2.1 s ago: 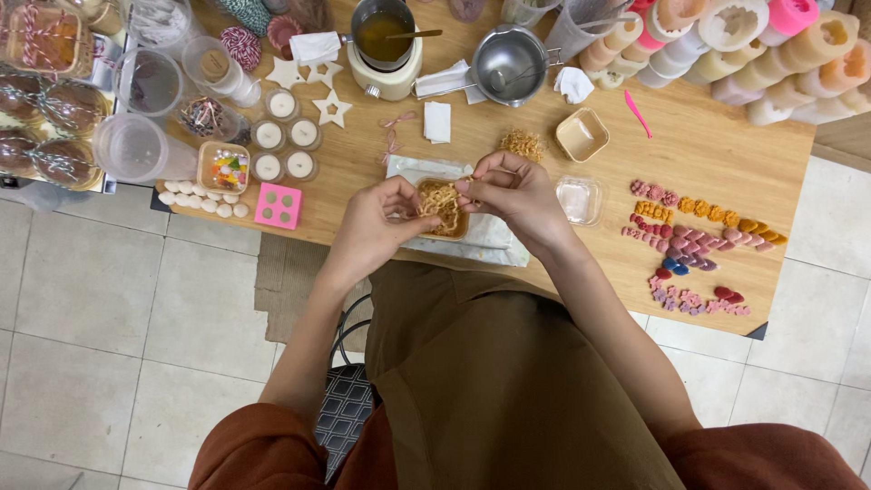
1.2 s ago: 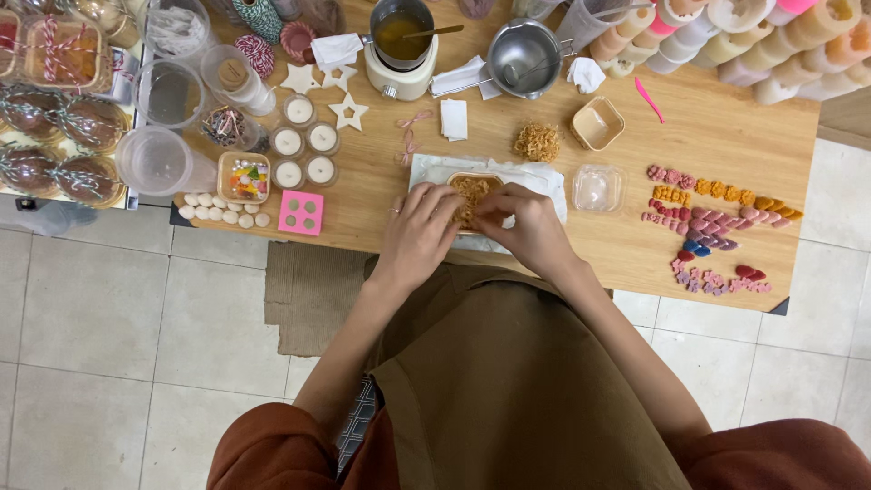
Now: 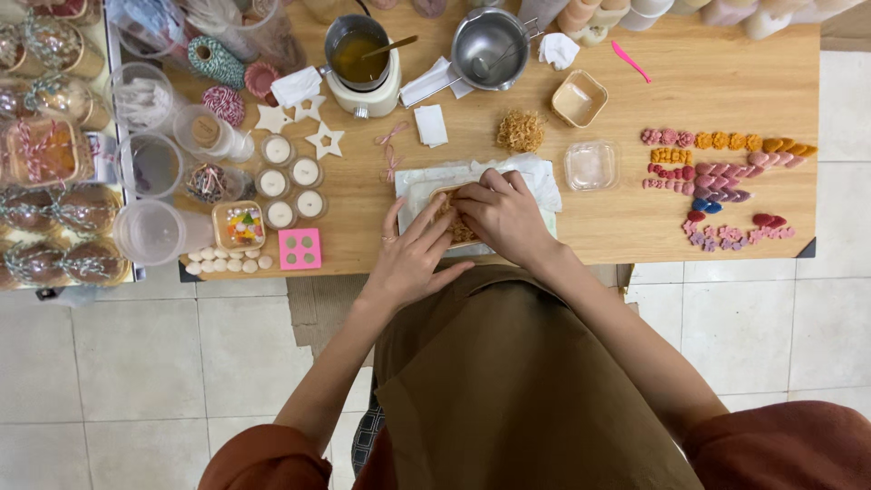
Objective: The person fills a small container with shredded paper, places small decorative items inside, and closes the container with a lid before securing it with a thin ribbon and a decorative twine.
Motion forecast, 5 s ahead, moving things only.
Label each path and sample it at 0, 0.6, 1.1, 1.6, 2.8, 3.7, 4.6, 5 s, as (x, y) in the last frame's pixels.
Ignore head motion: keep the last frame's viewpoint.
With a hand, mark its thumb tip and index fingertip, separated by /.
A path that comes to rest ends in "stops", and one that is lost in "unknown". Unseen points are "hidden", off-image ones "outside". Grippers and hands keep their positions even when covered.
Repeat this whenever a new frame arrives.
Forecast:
round pink wax piece: hidden hidden hidden hidden hidden (752, 176) (518, 205) (456, 209)
left hand: (468, 261)/(444, 239) (565, 225)/(587, 208) (713, 242)/(766, 223) (772, 258)/(805, 216) (773, 260)/(812, 232) (688, 265)/(700, 233) (484, 264)/(424, 186) (481, 257)/(434, 179)
right hand: (464, 217)/(455, 202) (602, 233)/(606, 220) (761, 261)/(765, 251) (845, 263)/(849, 253) outside (762, 186)/(764, 186) (542, 206)/(535, 195) (462, 209)/(459, 203)

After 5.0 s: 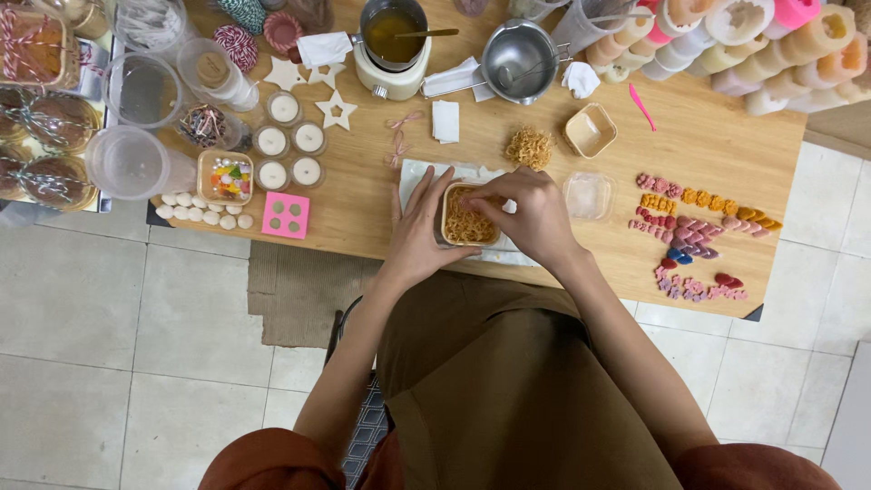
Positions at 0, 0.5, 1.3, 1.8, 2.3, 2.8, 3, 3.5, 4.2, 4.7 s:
round pink wax piece: hidden hidden hidden hidden hidden (727, 225) (786, 224) (625, 217) (481, 200) (480, 196)
left hand: (479, 256)/(449, 169) (481, 250)/(454, 173) (497, 245)/(469, 173) (524, 235)/(479, 163) (586, 245)/(550, 182) (612, 243)/(584, 177) (598, 237)/(569, 180) (478, 227)/(465, 208) (474, 255)/(441, 230) (467, 242)/(448, 220)
right hand: (475, 203)/(473, 197) (468, 207)/(469, 204) (598, 232)/(607, 221) (791, 260)/(796, 252) (736, 229)/(746, 223) (741, 225)/(747, 223) (806, 221)/(809, 223) (668, 225)/(667, 214) (492, 205)/(493, 198) (487, 203)/(489, 190)

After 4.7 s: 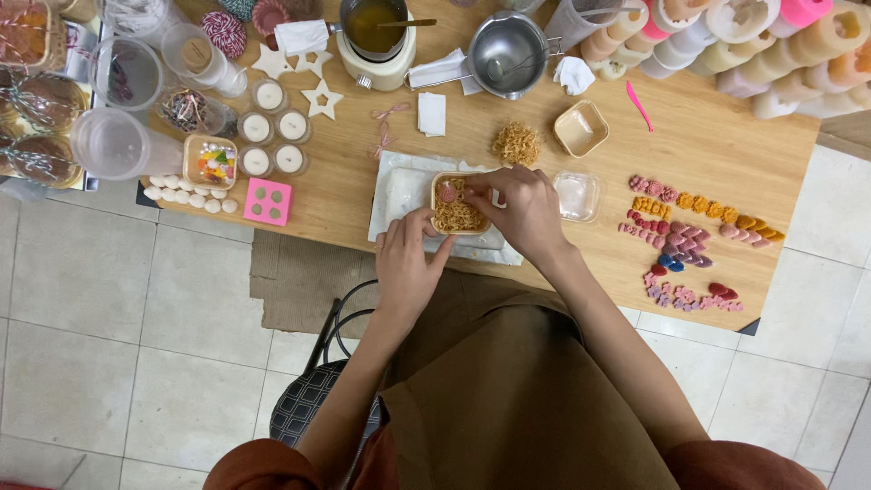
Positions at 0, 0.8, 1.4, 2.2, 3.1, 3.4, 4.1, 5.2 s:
round pink wax piece: hidden hidden hidden hidden hidden hidden (705, 240) (475, 218)
left hand: (451, 238)/(433, 216) (453, 203)/(438, 187) (448, 201)/(447, 193) (448, 199)/(446, 196) (468, 201)/(457, 182) (528, 203)/(520, 174) (650, 247)/(653, 223) (460, 247)/(420, 207)
right hand: (471, 200)/(473, 187) (478, 201)/(485, 189) (469, 203)/(471, 196) (470, 204)/(470, 197) (507, 200)/(517, 187) (721, 213)/(729, 208) (716, 241)/(727, 236) (500, 225)/(499, 217)

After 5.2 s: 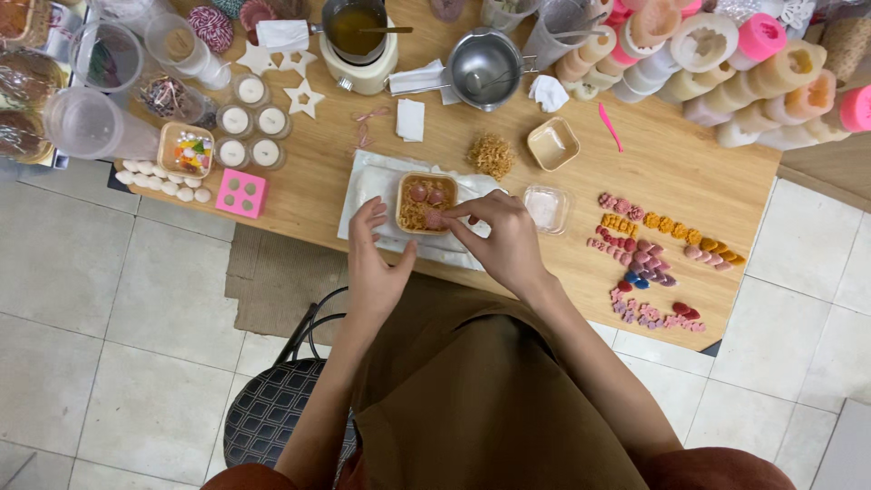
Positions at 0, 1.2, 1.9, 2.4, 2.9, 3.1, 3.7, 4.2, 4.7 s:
round pink wax piece: hidden hidden (670, 255) (685, 247) (515, 206) (446, 203) (432, 207) stops
left hand: (415, 243)/(376, 198) (422, 235)/(398, 196) (504, 259)/(489, 216) (504, 254)/(488, 217) (422, 220)/(403, 187) (425, 223)/(410, 185) (427, 234)/(415, 189) (431, 237)/(414, 191) (415, 197)/(410, 179)
right hand: (452, 222)/(452, 214) (501, 228)/(508, 217) (672, 252)/(680, 251) (699, 246)/(699, 248) (538, 215)/(536, 205) (461, 210)/(461, 205) (439, 212)/(437, 205) (438, 209)/(440, 200) (437, 202)/(438, 194)

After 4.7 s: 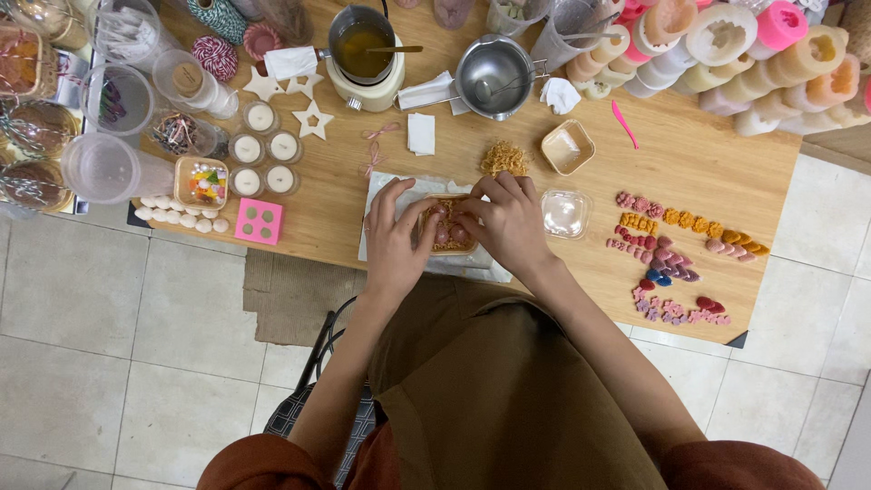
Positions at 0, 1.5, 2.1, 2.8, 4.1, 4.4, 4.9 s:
thin pink ribbon strands: (374, 147) (386, 136) (380, 148) (435, 236) (450, 218) stops
left hand: (438, 219)/(432, 201) (378, 141)/(377, 138) (380, 146)/(378, 145) (436, 237)/(426, 237) (453, 256)/(412, 215) (467, 246)/(415, 199) (205, 150)/(204, 147)
right hand: (461, 221)/(461, 214) (521, 217)/(528, 207) (534, 213)/(544, 204) (549, 225)/(548, 218) (540, 238)/(536, 232) (536, 231)/(529, 219) (505, 196)/(502, 178)

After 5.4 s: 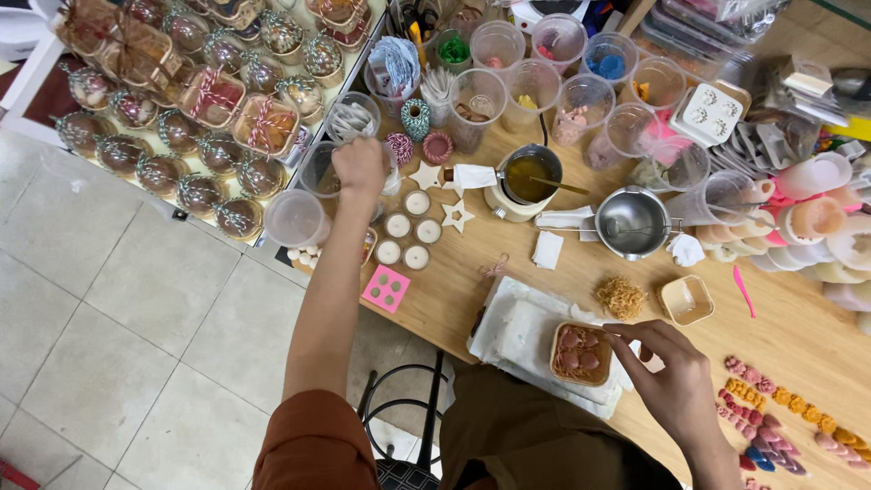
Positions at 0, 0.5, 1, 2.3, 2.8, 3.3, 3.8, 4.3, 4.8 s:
left hand: (371, 158)/(371, 154) (375, 158)/(377, 160) (381, 168)/(376, 169) (599, 449)/(602, 415) (622, 464)/(608, 414) (614, 456)/(596, 408) (574, 414)/(558, 380) (571, 401)/(555, 370) (565, 398)/(551, 366)
right hand: (615, 344)/(614, 327) (609, 337)/(608, 322) (605, 337)/(604, 323) (629, 424)/(619, 393) (649, 460)/(634, 441) (637, 448)/(629, 437) (601, 364)/(599, 354) (598, 372)/(598, 362) (598, 371)/(598, 362)

